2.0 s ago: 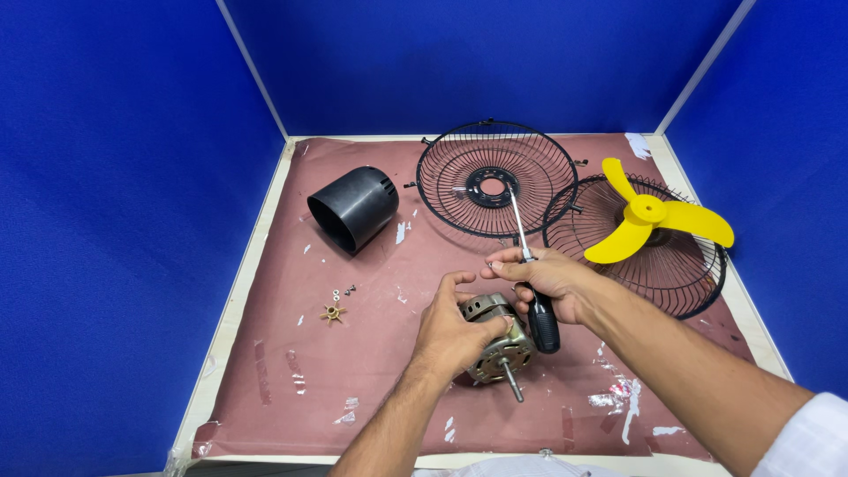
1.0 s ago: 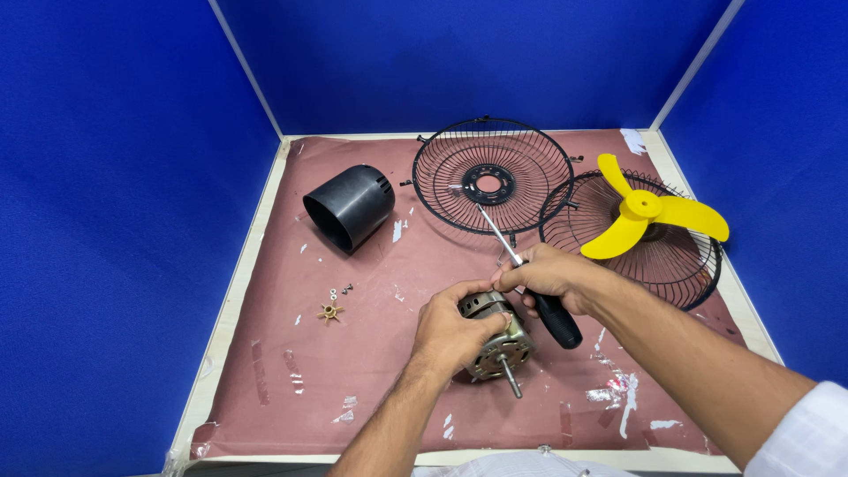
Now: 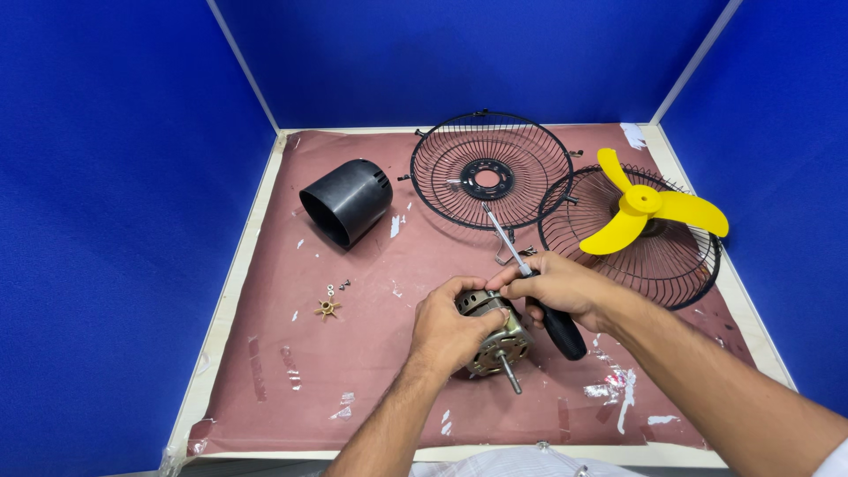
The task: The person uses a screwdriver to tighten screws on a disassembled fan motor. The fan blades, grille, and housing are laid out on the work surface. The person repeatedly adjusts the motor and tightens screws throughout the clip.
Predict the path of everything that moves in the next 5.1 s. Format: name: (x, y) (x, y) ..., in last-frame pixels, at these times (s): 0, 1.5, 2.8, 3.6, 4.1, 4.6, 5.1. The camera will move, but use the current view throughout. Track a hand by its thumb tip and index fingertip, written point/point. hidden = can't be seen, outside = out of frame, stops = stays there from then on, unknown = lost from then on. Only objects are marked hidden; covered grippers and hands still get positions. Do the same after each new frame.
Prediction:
black-handled screwdriver: (534, 281) (544, 307) (584, 281) (595, 289) (592, 309) (585, 307) (592, 309)
metal fan motor: (492, 337) (489, 336) (479, 297) (488, 298) (486, 305) stops
left hand: (501, 318)/(482, 288) (495, 311)/(481, 304) (480, 270)/(461, 266) (493, 270)/(474, 265) (494, 278)/(480, 270) stops
right hand: (505, 293)/(490, 291) (512, 308)/(505, 290) (587, 296)/(566, 264) (594, 308)/(601, 273) (596, 310)/(591, 296) (589, 327)/(598, 308) (600, 333)/(619, 313)

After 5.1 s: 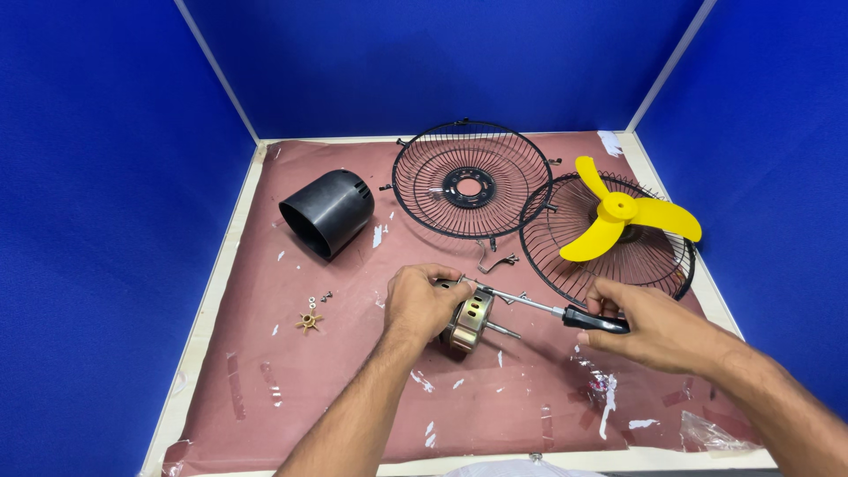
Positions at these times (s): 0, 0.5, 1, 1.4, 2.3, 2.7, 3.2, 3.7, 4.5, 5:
right hand: (579, 339)/(597, 319) (570, 337)/(591, 314) (576, 308)/(594, 324) (577, 319)/(593, 326) (568, 310)/(583, 322) (573, 317)/(582, 324) (569, 324)/(582, 324) (569, 342)/(585, 335) (571, 337)/(589, 329) (575, 339)/(590, 315)

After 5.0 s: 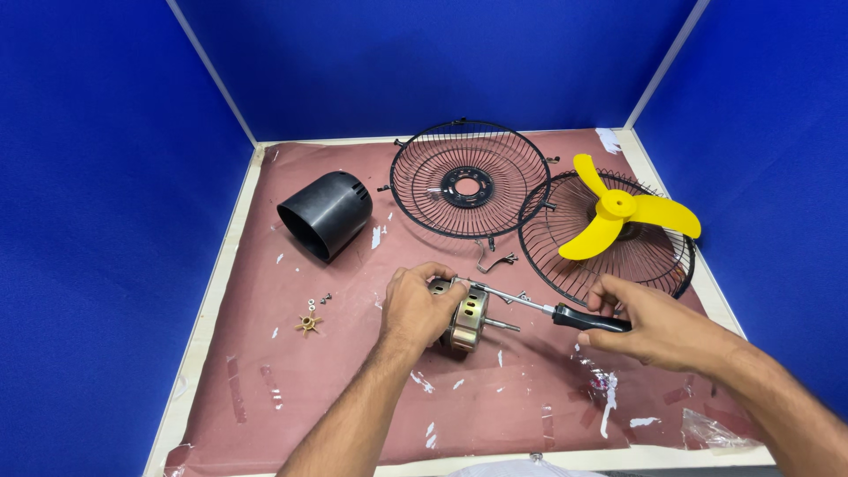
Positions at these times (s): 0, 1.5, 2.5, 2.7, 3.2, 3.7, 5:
right hand: (575, 338)/(589, 314) (586, 300)/(601, 323) (596, 293)/(606, 321) (585, 329)/(599, 324) (587, 314)/(601, 311) (589, 322)/(599, 322) (596, 315)/(607, 327)

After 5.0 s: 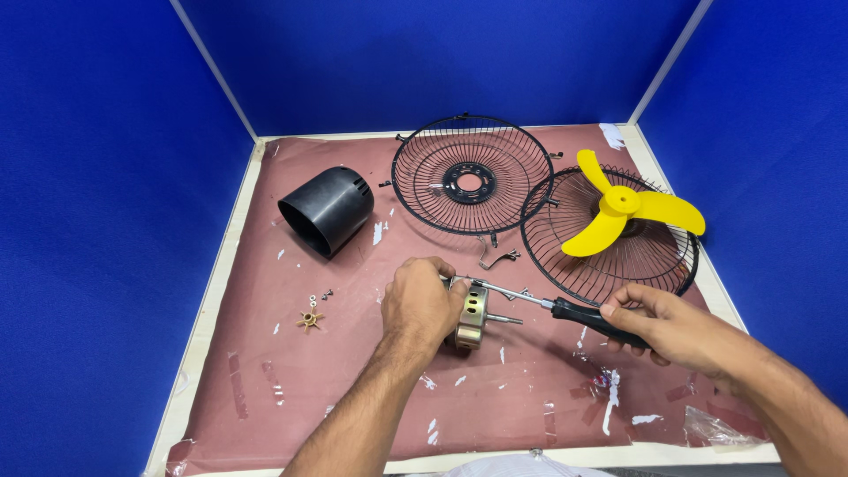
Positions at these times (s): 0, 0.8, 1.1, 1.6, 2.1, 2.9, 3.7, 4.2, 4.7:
black-handled screwdriver: (560, 307) (562, 298) (562, 304) (560, 304) (560, 301) (559, 304) (560, 290) stops
right hand: (598, 311)/(609, 324) (597, 319)/(609, 301) (591, 300)/(608, 314) (587, 301)/(611, 317) (589, 300)/(610, 318) (594, 339)/(606, 308) (616, 273)/(620, 297) (620, 270)/(623, 301) (621, 280)/(628, 307)

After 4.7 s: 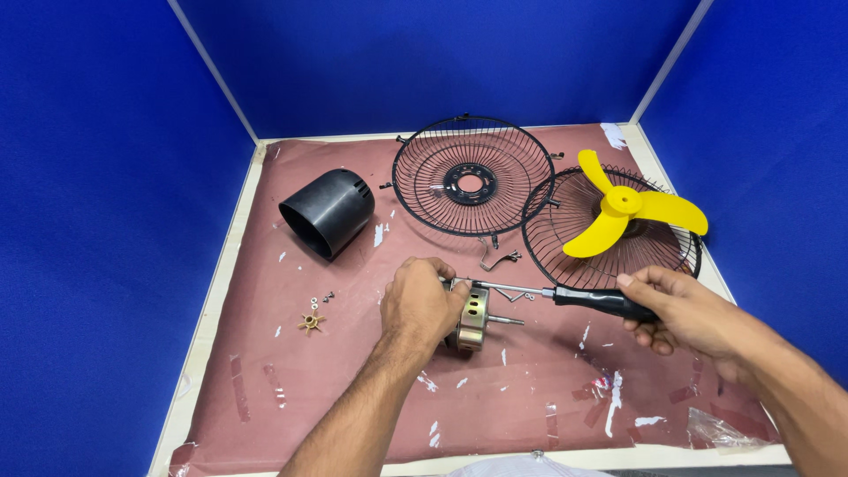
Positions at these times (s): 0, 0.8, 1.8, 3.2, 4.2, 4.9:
right hand: (622, 281)/(630, 307) (616, 312)/(617, 292) (595, 317)/(613, 324) (594, 304)/(612, 327) (594, 317)/(610, 315) (593, 298)/(607, 320)

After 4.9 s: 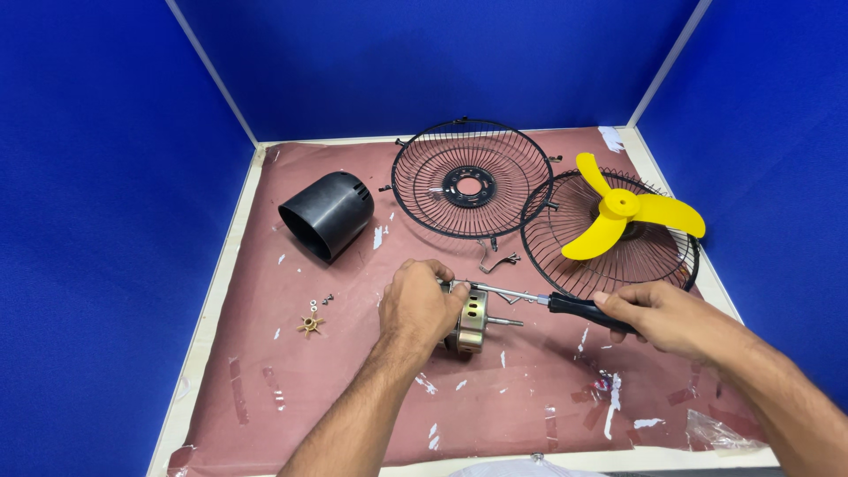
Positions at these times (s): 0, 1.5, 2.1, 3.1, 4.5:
right hand: (593, 301)/(606, 323) (596, 301)/(611, 314) (595, 285)/(611, 300) (593, 311)/(604, 307) (579, 320)/(600, 289)

